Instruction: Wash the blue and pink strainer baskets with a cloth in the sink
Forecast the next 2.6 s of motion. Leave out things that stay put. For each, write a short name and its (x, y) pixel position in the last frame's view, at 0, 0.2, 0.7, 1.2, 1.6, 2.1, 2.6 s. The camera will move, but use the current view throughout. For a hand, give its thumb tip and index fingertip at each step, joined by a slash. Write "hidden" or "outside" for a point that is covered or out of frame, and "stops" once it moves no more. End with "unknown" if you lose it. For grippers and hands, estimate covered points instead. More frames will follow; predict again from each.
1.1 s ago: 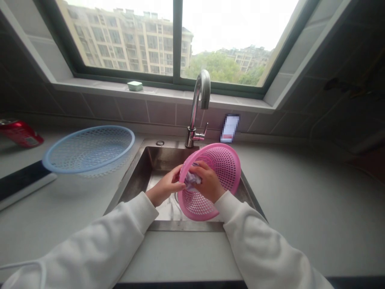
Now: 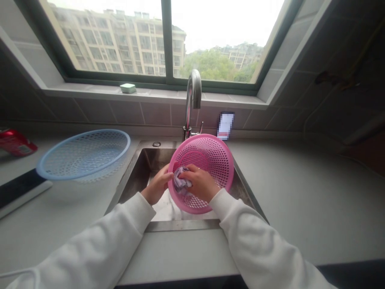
pink strainer basket: (201, 173) (197, 170) (202, 180) (199, 170) (197, 168) (199, 169) (202, 173)
white and grey striped cloth: (181, 180) (190, 175) (202, 161) (196, 167) (191, 176) (185, 179) (191, 177)
left hand: (177, 173)/(183, 163) (173, 168)/(181, 160) (184, 180)/(189, 166) (179, 174)/(184, 161) (178, 174)/(181, 158) (180, 176)/(182, 159) (188, 185)/(186, 163)
right hand: (185, 185)/(177, 178) (194, 179)/(188, 175) (204, 163)/(201, 156) (201, 170)/(196, 165) (196, 176)/(190, 173) (190, 179)/(185, 176) (190, 174)/(184, 169)

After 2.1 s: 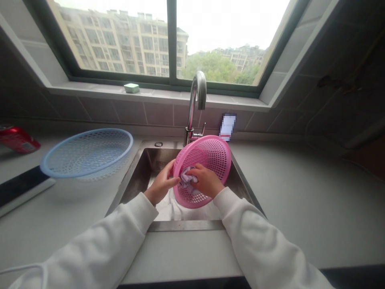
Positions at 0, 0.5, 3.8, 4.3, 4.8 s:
left hand: (183, 177)/(185, 160) (191, 186)/(189, 164) (194, 196)/(187, 158) stops

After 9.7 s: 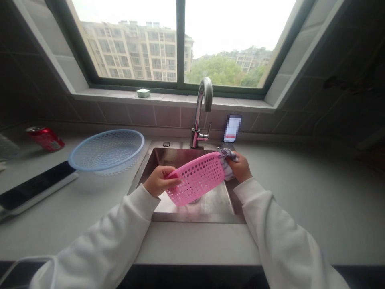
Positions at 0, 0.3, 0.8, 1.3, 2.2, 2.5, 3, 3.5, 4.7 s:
pink strainer basket: (197, 177) (192, 171) (185, 156) (185, 157) (184, 161) (190, 167) (185, 163) (180, 159) (186, 169)
white and grey striped cloth: (227, 162) (229, 161) (230, 159) (188, 188) (208, 168) (219, 160) (209, 169) (204, 171) (209, 167)
left hand: (184, 181)/(176, 183) (168, 163)/(168, 166) (149, 151)/(163, 146) (161, 154)/(178, 156) (184, 166)/(186, 160) (189, 174)/(189, 170) (184, 167)/(183, 163) (178, 162)/(177, 159) (185, 167)/(185, 163)
right hand: (223, 156)/(222, 155) (226, 153)/(227, 154) (228, 155)/(230, 156) (190, 192)/(186, 191) (204, 169)/(208, 165) (218, 156)/(220, 155) (207, 165)/(209, 163) (201, 166)/(202, 164) (207, 163)/(208, 160)

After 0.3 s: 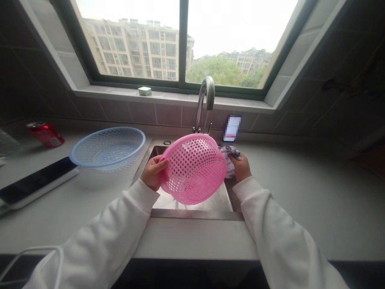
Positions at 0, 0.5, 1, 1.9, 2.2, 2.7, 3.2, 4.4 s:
pink strainer basket: (193, 169) (186, 154) (186, 155) (185, 158) (192, 164) (187, 160) (181, 157) (187, 167)
white and grey striped cloth: (229, 160) (230, 158) (190, 184) (209, 166) (219, 159) (210, 166) (205, 168) (209, 165)
left hand: (170, 160)/(170, 163) (151, 148)/(164, 144) (162, 151)/(179, 154) (185, 163)/(187, 158) (191, 172)/(190, 167) (185, 164)/(184, 161) (179, 159)/(178, 156) (187, 164)/(186, 161)
right hand: (226, 152)/(227, 153) (229, 154)/(230, 155) (191, 189)/(188, 187) (205, 166)/(209, 163) (219, 155)/(221, 154) (208, 163)/(210, 161) (202, 163)/(203, 162) (208, 160)/(209, 158)

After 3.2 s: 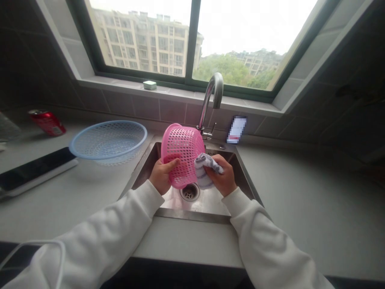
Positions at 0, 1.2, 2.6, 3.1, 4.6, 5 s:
pink strainer basket: (183, 156) (188, 166) (193, 168) (187, 163) (204, 159) (204, 158)
white and grey striped cloth: (206, 169) (211, 166) (230, 159) (201, 179) hidden (245, 160)
left hand: (181, 158)/(179, 155) (188, 164)/(188, 160) (186, 173)/(187, 169) (185, 161)/(185, 158) (171, 152)/(177, 159) (180, 160)/(186, 157)
right hand: (204, 164)/(205, 162) (210, 161)/(211, 159) (232, 152)/(233, 152) (200, 182)/(200, 174) unknown

